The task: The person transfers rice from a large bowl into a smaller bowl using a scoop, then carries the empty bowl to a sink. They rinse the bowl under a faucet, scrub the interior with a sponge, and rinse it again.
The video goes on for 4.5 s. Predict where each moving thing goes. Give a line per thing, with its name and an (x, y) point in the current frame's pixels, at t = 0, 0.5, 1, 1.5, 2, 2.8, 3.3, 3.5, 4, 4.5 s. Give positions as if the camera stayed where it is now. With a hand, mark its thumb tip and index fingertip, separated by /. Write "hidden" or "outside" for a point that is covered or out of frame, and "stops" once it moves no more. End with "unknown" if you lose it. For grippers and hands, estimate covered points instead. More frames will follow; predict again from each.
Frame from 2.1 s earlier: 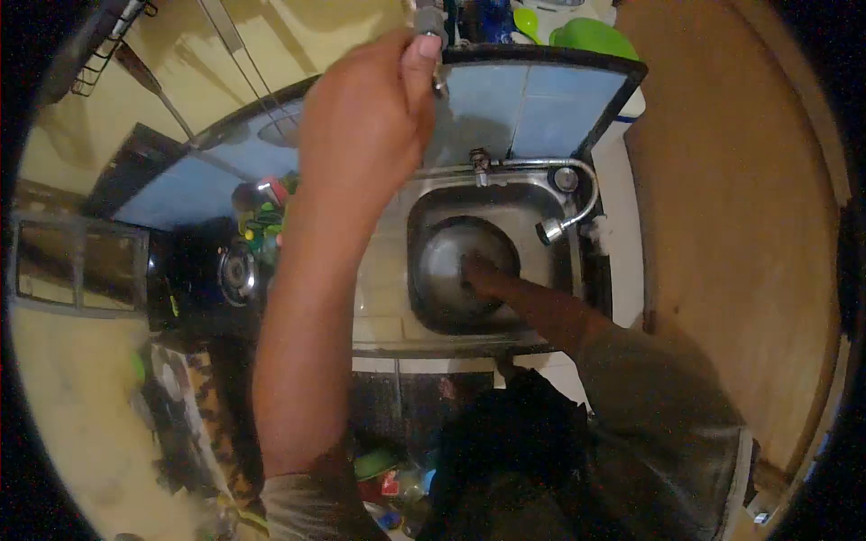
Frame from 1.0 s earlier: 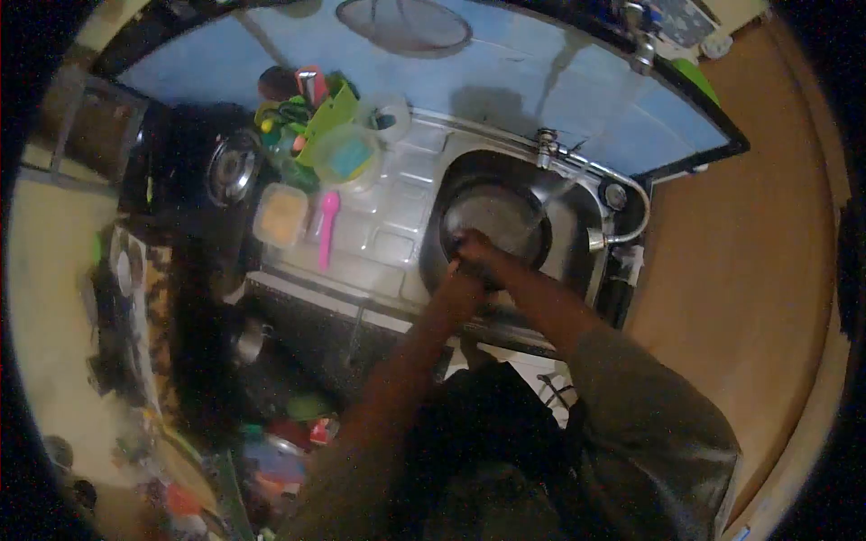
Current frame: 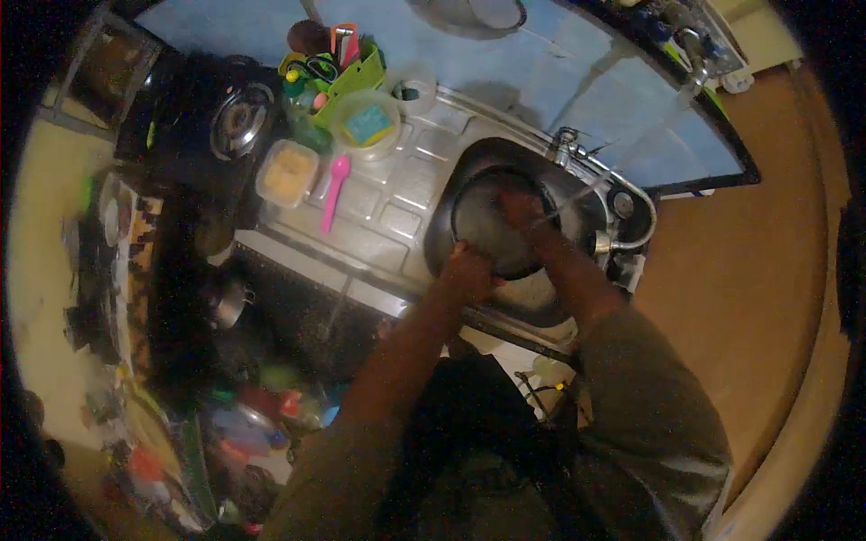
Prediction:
steel wool scrubber: hidden hidden (479, 243) (486, 229) (501, 199) hidden hidden hidden hidden hidden
left hand: (499, 282)/(485, 264) (497, 279)/(496, 259) (763, 88)/(737, 63) (709, 43)/(686, 33) (493, 278)/(493, 265) (500, 278)/(492, 261) (481, 288)/(475, 269) (453, 255)/(452, 244) (508, 303)/(487, 295) (495, 298)/(478, 282)
right hand: (505, 197)/(503, 191) (471, 258)/(470, 254) (489, 245)/(482, 237) (486, 227)/(494, 220) (493, 192)/(503, 177) (500, 206)/(502, 194) (496, 269)/(491, 259) (514, 272)/(511, 262) (504, 226)/(506, 215) (466, 260)/(464, 255)

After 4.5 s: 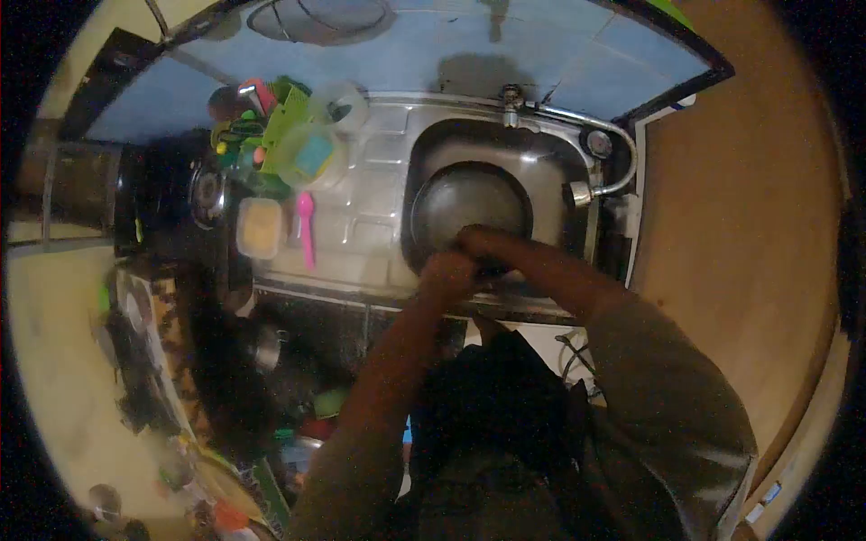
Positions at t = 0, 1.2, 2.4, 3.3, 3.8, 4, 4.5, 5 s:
large metal pot: (472, 216) (473, 209) (474, 213) (482, 206) (494, 199) (489, 204) stops
left hand: (488, 282)/(468, 270) (452, 271)/(445, 261) (456, 264)/(454, 260) (484, 269)/(482, 262) (476, 231)/(465, 211) (464, 251)/(458, 219) (451, 277)/(447, 245) (462, 264)/(463, 252)
right hand: (457, 249)/(454, 244) (479, 233)/(475, 227) (480, 259)/(475, 249) (466, 188)/(469, 182) (461, 252)/(455, 251) (483, 249)/(475, 246) (493, 224)/(487, 217) (449, 215)/(445, 206)

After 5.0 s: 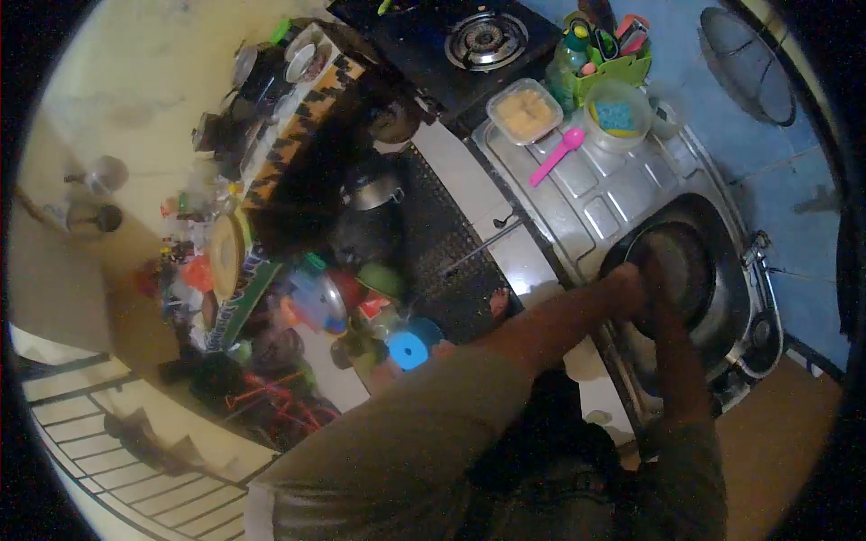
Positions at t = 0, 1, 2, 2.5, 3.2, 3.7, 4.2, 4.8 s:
left hand: (624, 305)/(631, 298) (629, 307)/(635, 292) (621, 304)/(658, 274) (613, 307)/(659, 273) (619, 308)/(623, 294) (628, 305)/(631, 294) (623, 337)/(621, 321) (625, 298)/(624, 288)
right hand: (639, 260)/(641, 251) (647, 303)/(645, 293) (629, 302)/(627, 292) (624, 295)/(623, 286) (657, 260)/(662, 250) (674, 292)/(675, 283) (644, 254)/(647, 243) (652, 294)/(657, 293)

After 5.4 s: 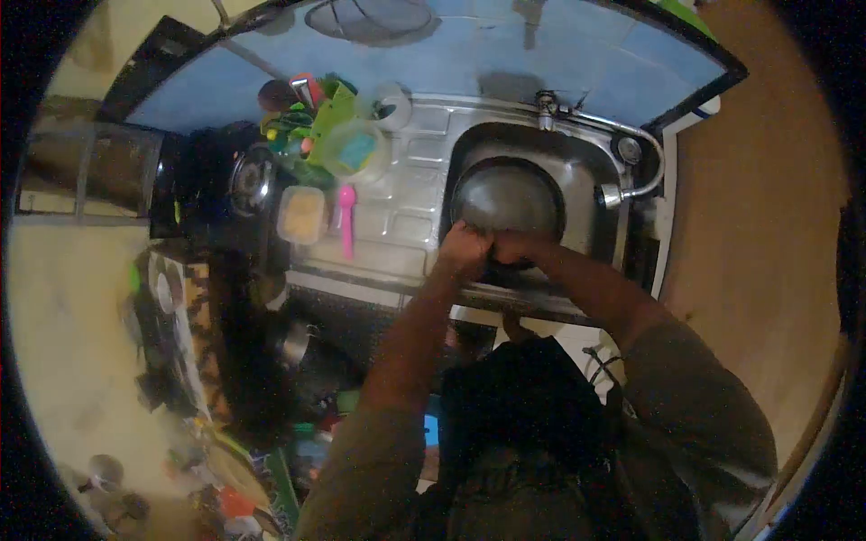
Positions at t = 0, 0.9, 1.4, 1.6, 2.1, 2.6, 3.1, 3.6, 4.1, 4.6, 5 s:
large metal pot: (507, 211) (509, 213) (508, 211) (507, 211) (504, 214) (501, 217) (511, 214) (515, 211) (479, 192) (472, 221) (500, 222)
steel wool scrubber: hidden (472, 221) hidden hidden hidden (433, 191) (389, 201) stops
left hand: (474, 253)/(483, 239) (539, 263)/(534, 256) (511, 264)/(509, 258) (509, 263)/(505, 255) (497, 263)/(494, 258) (507, 270)/(492, 240) (476, 231)/(461, 213) (558, 251)/(555, 234) (539, 281)/(549, 258) (408, 265)/(394, 250) (461, 271)/(444, 241)
right hand: (504, 254)/(501, 249) (478, 218)/(472, 209) (517, 200)/(515, 191) (526, 226)/(526, 219) (535, 247)/(535, 239) (434, 202)/(442, 186) (545, 203)/(554, 191) (536, 213)/(522, 203) (496, 196)/(488, 189) (545, 189)/(539, 161) (588, 124)/(590, 91)

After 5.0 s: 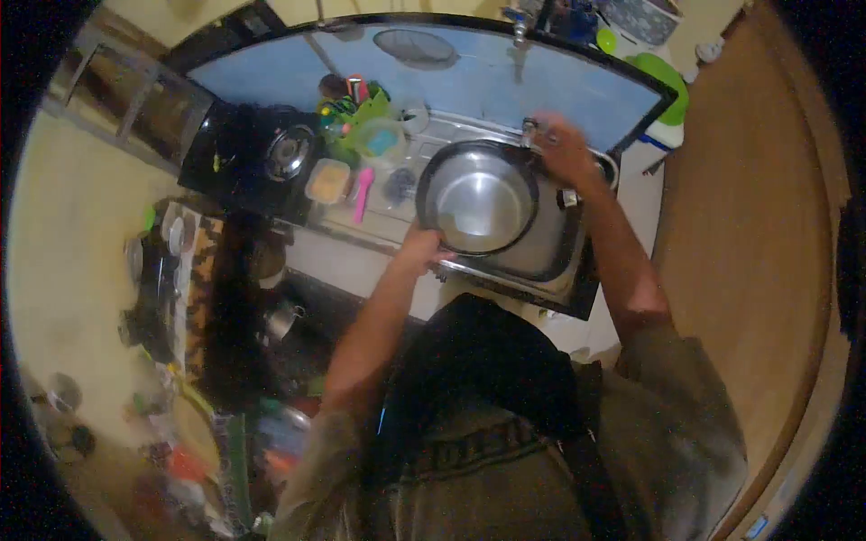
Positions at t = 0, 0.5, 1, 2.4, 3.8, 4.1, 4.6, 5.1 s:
large metal pot: (478, 197) (497, 178) (506, 161) (507, 171) (499, 168) (508, 168) (545, 177) (559, 197)
left hand: (445, 227)/(436, 208) (471, 207)/(456, 186) (483, 197)/(451, 166) (487, 197)/(460, 173) (473, 200)/(448, 174) (472, 190)/(462, 167) (520, 172)/(529, 162) (517, 168)/(514, 176)
right hand: (536, 123)/(541, 105) (475, 23)/(502, 16) (502, 154)/(505, 140) (484, 155)/(492, 154) (527, 185)/(535, 175) (565, 128)/(555, 98) (545, 177)/(528, 126) (506, 187)/(514, 153)

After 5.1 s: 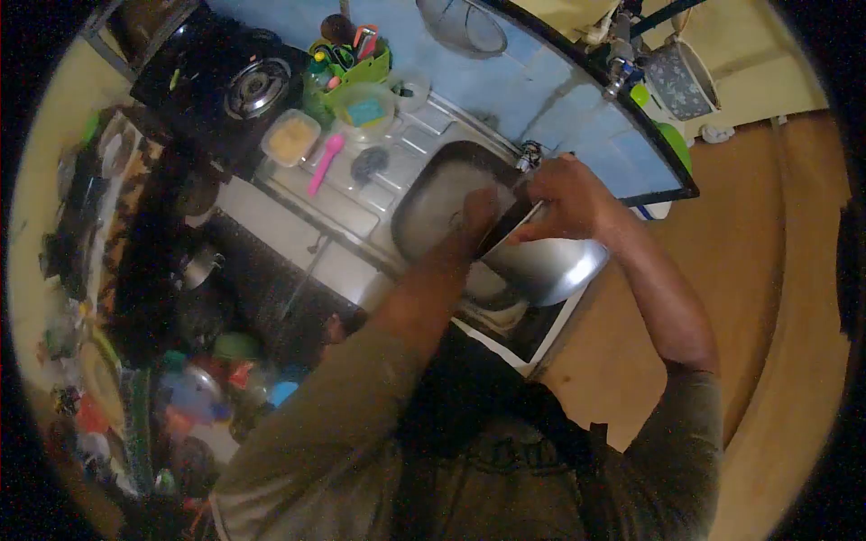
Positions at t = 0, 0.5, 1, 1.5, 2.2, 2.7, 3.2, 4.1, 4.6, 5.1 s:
large metal pot: (548, 246) (514, 212) (485, 220) (449, 234) (420, 247) (436, 226) (450, 190) (449, 182) (478, 182) (462, 195)
blue and yellow sponge: (364, 111) (364, 111) (364, 111) (364, 111) (364, 111) (364, 111) (360, 112) (363, 97) (482, 151) (472, 133)
left hand: (505, 190)/(496, 194) (458, 218)/(467, 223) (443, 231)/(446, 221) (415, 252)/(417, 239) (382, 261)/(381, 239) (402, 235)/(398, 189) (411, 203)/(455, 189) (408, 213)/(438, 181) (446, 210)/(435, 166) (436, 228)/(414, 194)
right hand: (519, 239)/(538, 202) (576, 201)/(590, 185) (604, 60)/(607, 44) (405, 134)/(408, 114) (365, 163)/(372, 153) (433, 85)/(437, 80) (360, 99)/(358, 92) (365, 95)/(364, 88) (470, 156)/(479, 151) (465, 161)/(468, 160)

